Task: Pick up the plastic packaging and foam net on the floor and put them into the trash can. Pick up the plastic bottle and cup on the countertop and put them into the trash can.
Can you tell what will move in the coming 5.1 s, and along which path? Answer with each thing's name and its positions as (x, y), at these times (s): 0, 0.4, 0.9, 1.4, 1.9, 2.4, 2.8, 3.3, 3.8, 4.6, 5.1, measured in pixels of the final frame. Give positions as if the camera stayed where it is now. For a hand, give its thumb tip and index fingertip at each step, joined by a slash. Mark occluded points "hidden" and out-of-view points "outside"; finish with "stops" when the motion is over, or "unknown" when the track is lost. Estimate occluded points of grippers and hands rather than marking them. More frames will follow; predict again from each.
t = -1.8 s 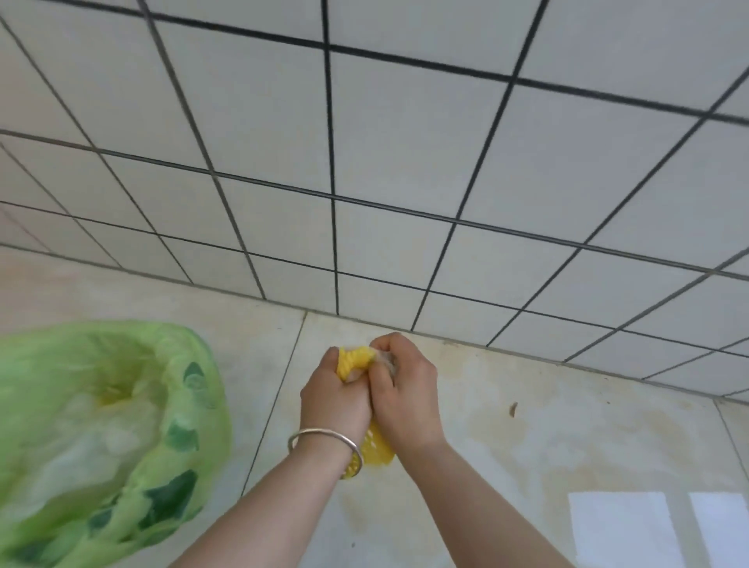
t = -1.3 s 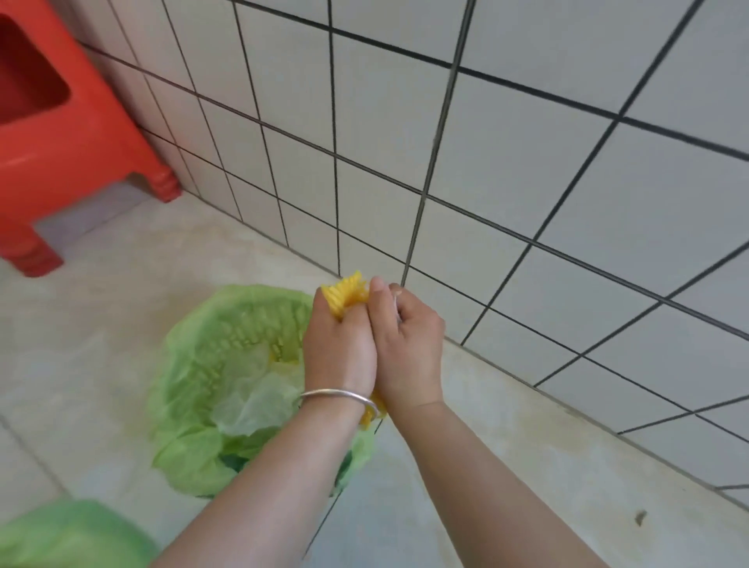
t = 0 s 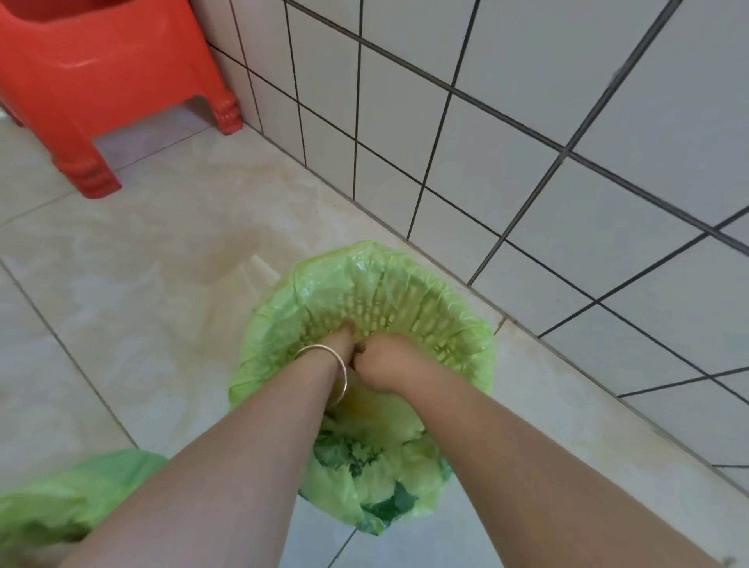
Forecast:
right hand: (358, 358)/(359, 360) (370, 238)/(369, 222) unknown

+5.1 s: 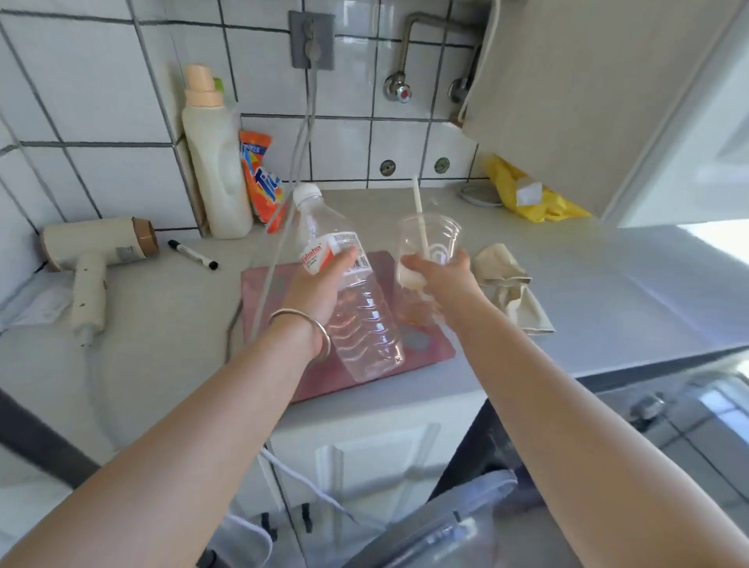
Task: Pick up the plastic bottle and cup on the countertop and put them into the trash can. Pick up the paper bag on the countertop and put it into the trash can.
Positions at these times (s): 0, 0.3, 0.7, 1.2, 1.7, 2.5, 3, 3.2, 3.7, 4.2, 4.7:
clear plastic bottle with white cap: (348, 288) (505, 372) outside hidden hidden hidden outside outside stops
clear plastic cup with straw: (424, 267) (586, 395) outside hidden hidden hidden outside stops
left hand: (360, 251)/(358, 261) (536, 351)/(527, 342) outside unknown
right hand: (400, 256)/(446, 251) (558, 377)/(624, 369) outside unknown

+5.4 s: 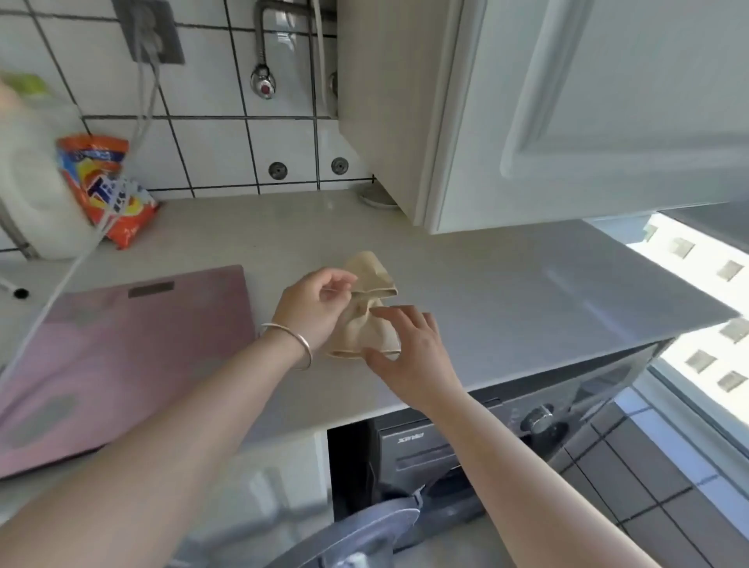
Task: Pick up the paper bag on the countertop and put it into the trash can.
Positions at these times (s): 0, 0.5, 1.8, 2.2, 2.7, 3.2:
folded brown paper bag: (370, 274) (381, 278) (705, 546) hidden hidden hidden
folded brown paper bag: (364, 331) (358, 331) outside hidden hidden hidden
left hand: (347, 291)/(361, 285) (393, 277)/(394, 268) outside/(733, 513) unknown
right hand: (366, 347)/(371, 309) (345, 336)/(355, 285) outside unknown

